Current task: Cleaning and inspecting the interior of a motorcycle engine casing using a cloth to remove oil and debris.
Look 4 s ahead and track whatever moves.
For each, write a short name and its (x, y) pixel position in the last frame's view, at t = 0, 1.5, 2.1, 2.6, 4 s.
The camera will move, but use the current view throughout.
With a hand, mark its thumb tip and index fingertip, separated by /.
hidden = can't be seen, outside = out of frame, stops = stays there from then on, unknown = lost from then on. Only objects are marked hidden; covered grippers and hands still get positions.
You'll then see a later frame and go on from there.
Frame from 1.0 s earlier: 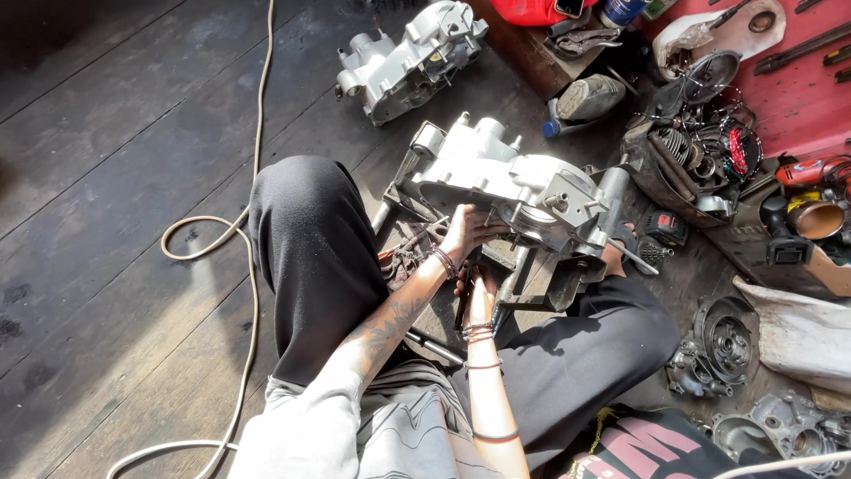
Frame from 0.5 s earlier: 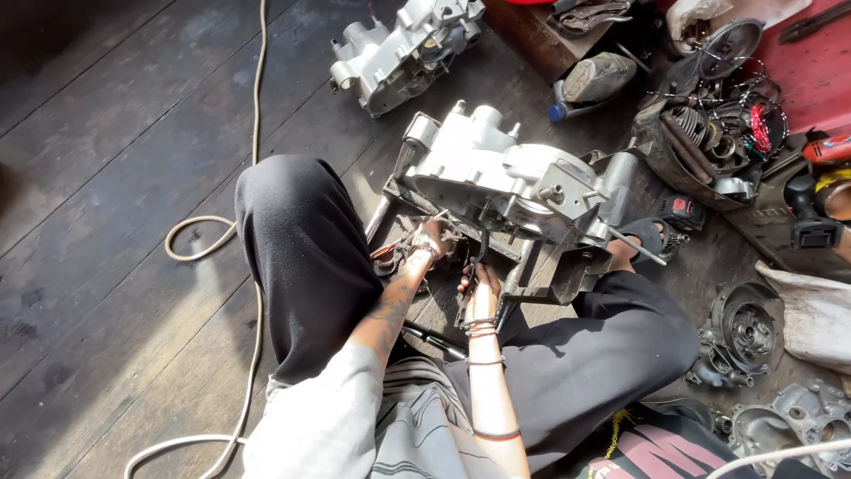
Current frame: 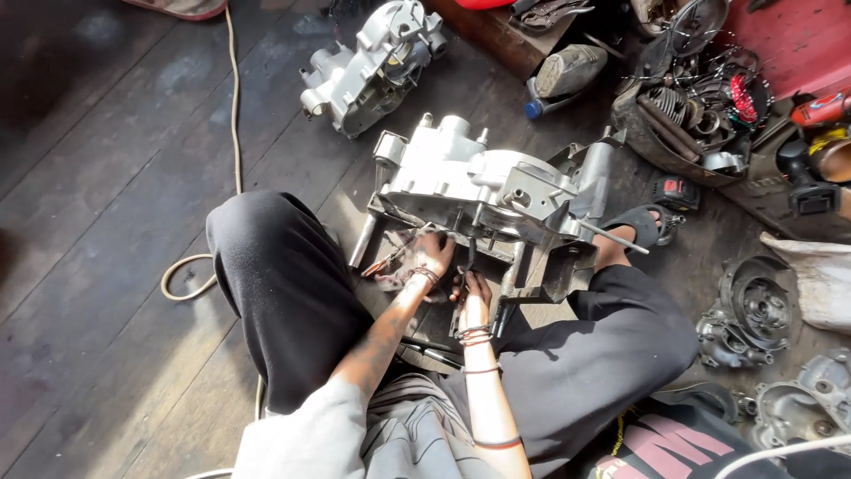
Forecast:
long dark metal hand tool: (465, 279) (467, 276) (461, 288) (453, 299) hidden
dirty reddish rag: (399, 270) (405, 249) stops
left hand: (450, 237)/(441, 246) (474, 219)/(465, 210) (466, 218)/(460, 229) (472, 214)/(468, 226) (475, 221)/(466, 224)

